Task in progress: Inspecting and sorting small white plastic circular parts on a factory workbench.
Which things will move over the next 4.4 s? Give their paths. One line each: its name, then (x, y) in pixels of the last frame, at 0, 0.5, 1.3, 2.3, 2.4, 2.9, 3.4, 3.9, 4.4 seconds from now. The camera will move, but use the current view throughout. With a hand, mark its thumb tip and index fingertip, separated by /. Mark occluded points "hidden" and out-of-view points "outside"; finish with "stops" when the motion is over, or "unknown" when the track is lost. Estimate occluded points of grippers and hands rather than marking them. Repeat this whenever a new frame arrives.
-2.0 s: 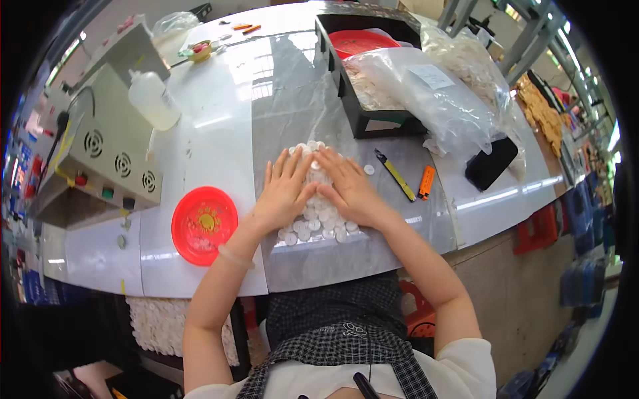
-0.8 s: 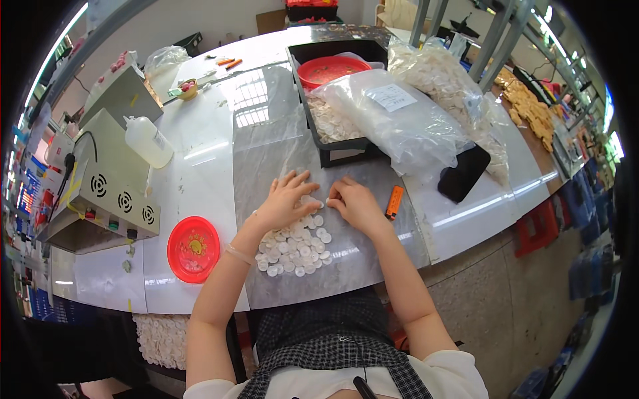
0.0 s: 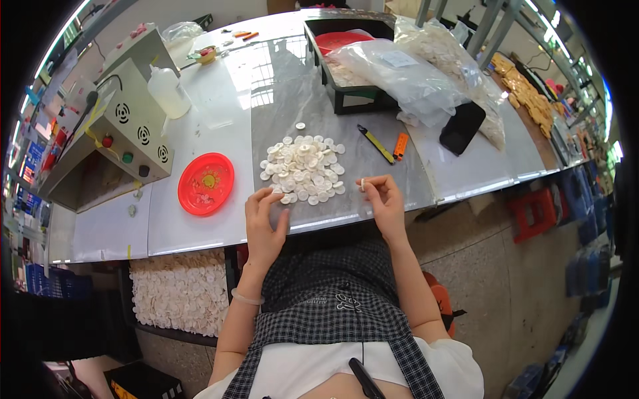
white plastic disc: hidden hidden (289, 219) (298, 228) (298, 230) (287, 227) (260, 226) hidden hidden
white plastic disc: hidden hidden (320, 200) (337, 197) (335, 203) (327, 222) (356, 195) hidden hidden
white plastic disc: hidden hidden hidden (309, 201) (309, 201) (309, 201) (309, 201) (309, 206) (324, 189)
left hand: (285, 212)/(281, 196) (282, 204)/(279, 195) (273, 221)/(288, 212) (302, 240)/(279, 201) (301, 240)/(280, 202) (289, 232)/(282, 207) (275, 221)/(272, 213) (282, 207)/(274, 192) (286, 212)/(283, 198)
right hand: (365, 185)/(364, 183) (370, 194)/(361, 194) (320, 207)/(323, 195) (331, 205)/(330, 187) (329, 210)/(327, 191) (317, 238)/(317, 213) (342, 201)/(342, 194) (313, 211)/(316, 204) (329, 189)/(320, 195)

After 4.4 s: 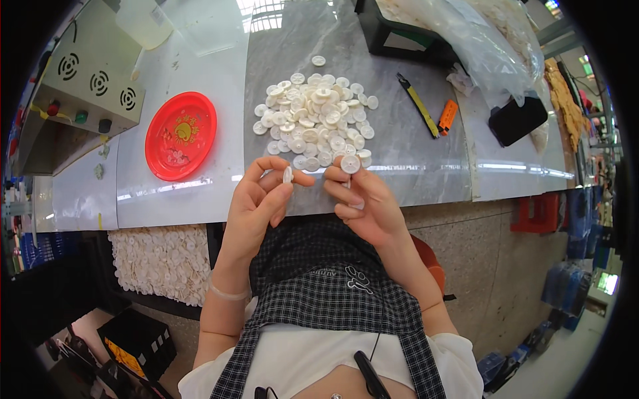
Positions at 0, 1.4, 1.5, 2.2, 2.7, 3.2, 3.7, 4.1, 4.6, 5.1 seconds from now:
white plastic disc: hidden hidden hidden (288, 175) (252, 178) (260, 182) hidden hidden hidden hidden
white plastic disc: hidden hidden hidden hidden (292, 163) (293, 171) (301, 165) (311, 177) (327, 182) hidden
white plastic disc: hidden hidden hidden hidden hidden hidden hidden (283, 151) (271, 176) (277, 191)
left hand: (290, 188)/(288, 164) (300, 172)/(298, 158) (300, 170)/(299, 157) (284, 180)/(276, 178) (239, 167)/(252, 186) (249, 169)/(260, 194) (225, 155)/(235, 166) (284, 159)/(279, 151) (259, 169)/(275, 177) (270, 181)/(274, 202)
right hand: (355, 161)/(340, 167) (314, 178)/(317, 163) (318, 177)/(320, 165) (309, 176)/(313, 164) (292, 174)/(296, 161) (297, 175)/(295, 167) (297, 177)/(306, 156) (304, 194)/(316, 164) (313, 199)/(321, 172) (363, 161)/(360, 168)

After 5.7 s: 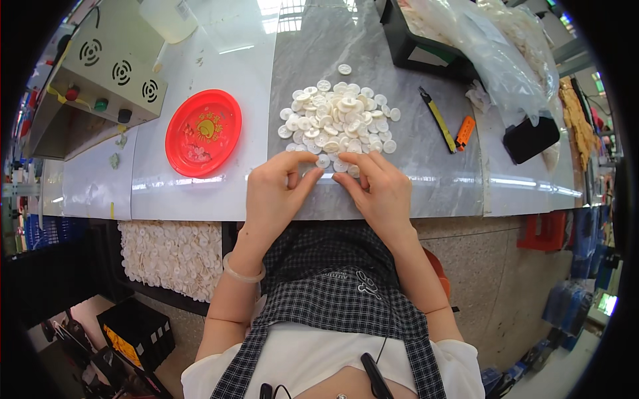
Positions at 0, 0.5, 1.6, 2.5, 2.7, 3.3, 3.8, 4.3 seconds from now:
white plastic disc: (323, 161) (310, 169) hidden hidden hidden hidden hidden hidden
white plastic disc: (340, 165) (348, 166) (357, 171) hidden hidden hidden hidden hidden
white plastic disc: hidden hidden (322, 159) (324, 159) (324, 174) (287, 160) hidden hidden
white plastic disc: hidden hidden hidden (353, 172) (351, 170) (355, 181) (398, 173) hidden
left hand: (315, 172)/(312, 161) (299, 170)/(316, 176) (295, 157)/(301, 170) (321, 160)/(313, 158) (312, 168)/(330, 180) (273, 155)/(295, 159) (291, 157)/(287, 150) (296, 171)/(292, 163)
right hand: (339, 178)/(345, 157) (344, 179)/(353, 158) (351, 178)/(353, 162) (390, 171)/(390, 150) (358, 178)/(361, 162) (343, 199)/(356, 169) (385, 176)/(384, 161) (312, 170)/(313, 160)

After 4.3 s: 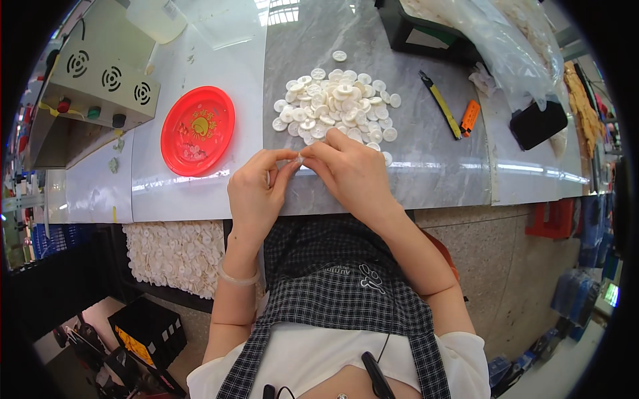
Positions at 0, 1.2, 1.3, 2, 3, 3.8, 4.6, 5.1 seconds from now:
white plastic disc: (300, 159) (303, 166) (304, 167) (294, 187) hidden hidden hidden hidden
white plastic disc: hidden hidden hidden hidden hidden (336, 168) (290, 145) (280, 145)
white plastic disc: hidden hidden hidden hidden hidden hidden (338, 171) (358, 173)
left hand: (295, 164)/(289, 156) (293, 164)/(313, 169) (293, 165)/(315, 166) (287, 163)/(302, 178) (323, 165)/(321, 150) (335, 168)/(328, 164) (284, 144)/(299, 149) (272, 140)/(292, 143)
right hand: (310, 162)/(311, 152) (376, 149)/(364, 172) (379, 150)/(367, 174) (385, 151)/(373, 149) (391, 147)/(384, 152) (407, 142)/(397, 162) (342, 177)/(348, 170) (362, 167)/(358, 174)

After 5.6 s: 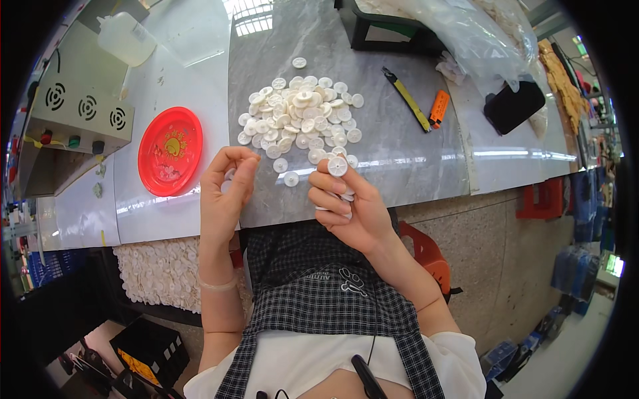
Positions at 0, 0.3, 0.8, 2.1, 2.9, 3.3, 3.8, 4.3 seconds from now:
white plastic disc: (291, 179) (291, 179) (291, 179) (330, 161) (326, 166) (214, 237) hidden hidden
left hand: (245, 159)/(253, 166) (266, 169)/(265, 164) (277, 168)/(273, 160) (214, 155)/(237, 181) unknown
right hand: (340, 158)/(334, 174) (342, 159)/(334, 176) (340, 155)/(331, 173) (334, 150)/(324, 168) (328, 156)/(321, 174) (216, 218)/(214, 238) (201, 270)/(195, 263) (413, 167)/(418, 162)

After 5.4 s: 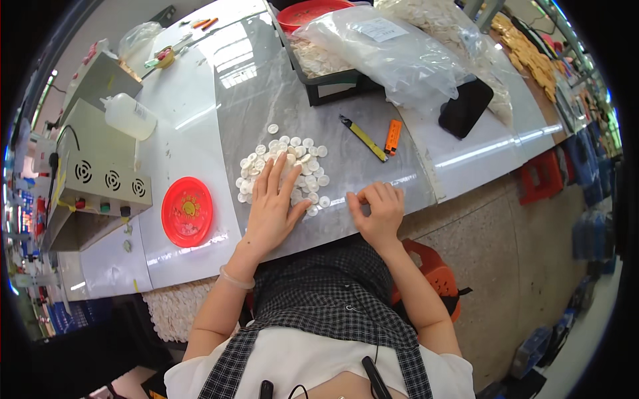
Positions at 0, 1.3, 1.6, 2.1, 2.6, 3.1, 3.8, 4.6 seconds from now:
white plastic disc: hidden (328, 198) (348, 204) (337, 215) hidden hidden hidden hidden
white plastic disc: hidden hidden hidden (297, 209) (285, 238) (277, 240) (265, 242) hidden
white plastic disc: hidden (316, 209) (316, 209) (316, 209) (316, 209) (318, 211) (328, 210) (334, 217)
left hand: (306, 203)/(297, 169) (301, 227)/(296, 216) (306, 215)/(303, 212) (297, 215)/(293, 212) (275, 241)/(288, 226) (267, 243)/(283, 230) (252, 236)/(270, 234) (278, 236)/(269, 228)
right hand: (353, 195)/(364, 203) (333, 199)/(336, 194) (352, 201)/(340, 201) (344, 211)/(330, 214) (332, 211)/(336, 211) (322, 210)/(328, 207) (336, 201)/(323, 210) (336, 199)/(327, 204)

